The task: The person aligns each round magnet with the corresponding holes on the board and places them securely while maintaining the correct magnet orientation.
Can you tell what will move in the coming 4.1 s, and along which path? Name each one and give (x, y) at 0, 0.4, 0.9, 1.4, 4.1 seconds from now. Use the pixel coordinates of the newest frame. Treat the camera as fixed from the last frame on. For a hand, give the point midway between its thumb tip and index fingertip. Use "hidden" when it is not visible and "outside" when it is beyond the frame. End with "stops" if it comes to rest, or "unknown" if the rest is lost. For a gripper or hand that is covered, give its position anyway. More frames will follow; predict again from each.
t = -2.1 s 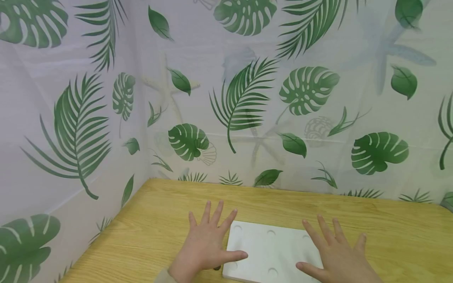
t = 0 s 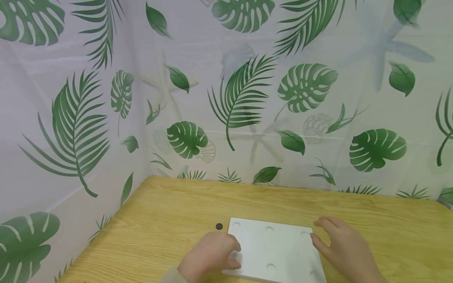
left hand: (243, 250) (238, 255) stops
right hand: (312, 223) (312, 224) (313, 225) (318, 233) unknown

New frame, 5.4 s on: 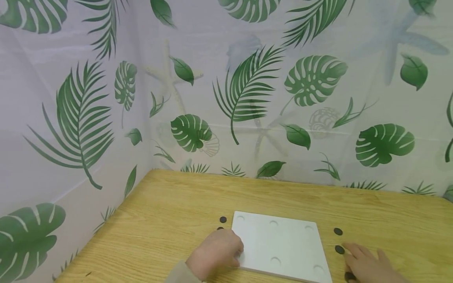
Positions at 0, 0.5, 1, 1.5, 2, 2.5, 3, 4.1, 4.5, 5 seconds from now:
round black magnet: hidden (338, 271) (323, 267) (321, 268) stops

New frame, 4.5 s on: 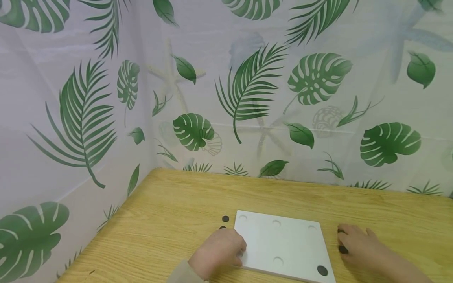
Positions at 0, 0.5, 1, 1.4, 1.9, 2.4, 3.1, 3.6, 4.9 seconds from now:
round black magnet: (343, 249) (343, 249) (344, 250) (344, 248) (337, 249) (327, 251) (315, 250) (300, 253) (277, 260)
right hand: (337, 244) (338, 244) (339, 243) (339, 241) (333, 242) (326, 245) (315, 245) (302, 246) (283, 250)

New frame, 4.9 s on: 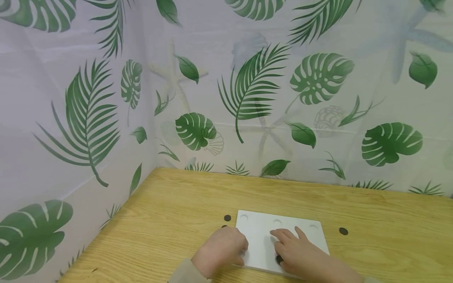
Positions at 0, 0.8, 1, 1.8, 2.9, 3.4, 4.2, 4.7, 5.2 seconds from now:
right hand: (285, 249) (285, 253) (285, 253) (286, 250) (313, 228) (326, 226) (337, 226) (339, 226) (341, 225)

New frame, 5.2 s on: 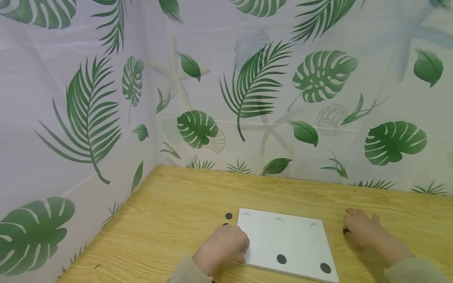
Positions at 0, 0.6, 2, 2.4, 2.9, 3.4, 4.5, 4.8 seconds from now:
round black magnet: (346, 230) (342, 229) (317, 225) stops
right hand: (343, 225) (340, 225) (317, 221) (315, 222) (314, 222) (310, 222) (317, 236) (319, 239)

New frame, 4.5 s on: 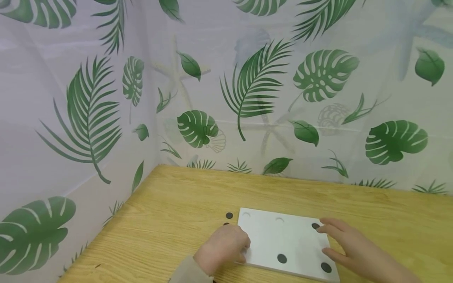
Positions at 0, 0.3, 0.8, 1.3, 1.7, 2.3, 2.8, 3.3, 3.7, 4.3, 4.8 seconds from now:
left hand: (249, 247) (250, 246) (249, 247) (249, 247) (248, 247) (247, 246) (247, 246) (247, 234) (235, 229) (231, 241) (231, 240)
right hand: (318, 235) (320, 239) (317, 249) (317, 260) (319, 263) (319, 265) (320, 266) (320, 266) (320, 265) (323, 263) (323, 262)

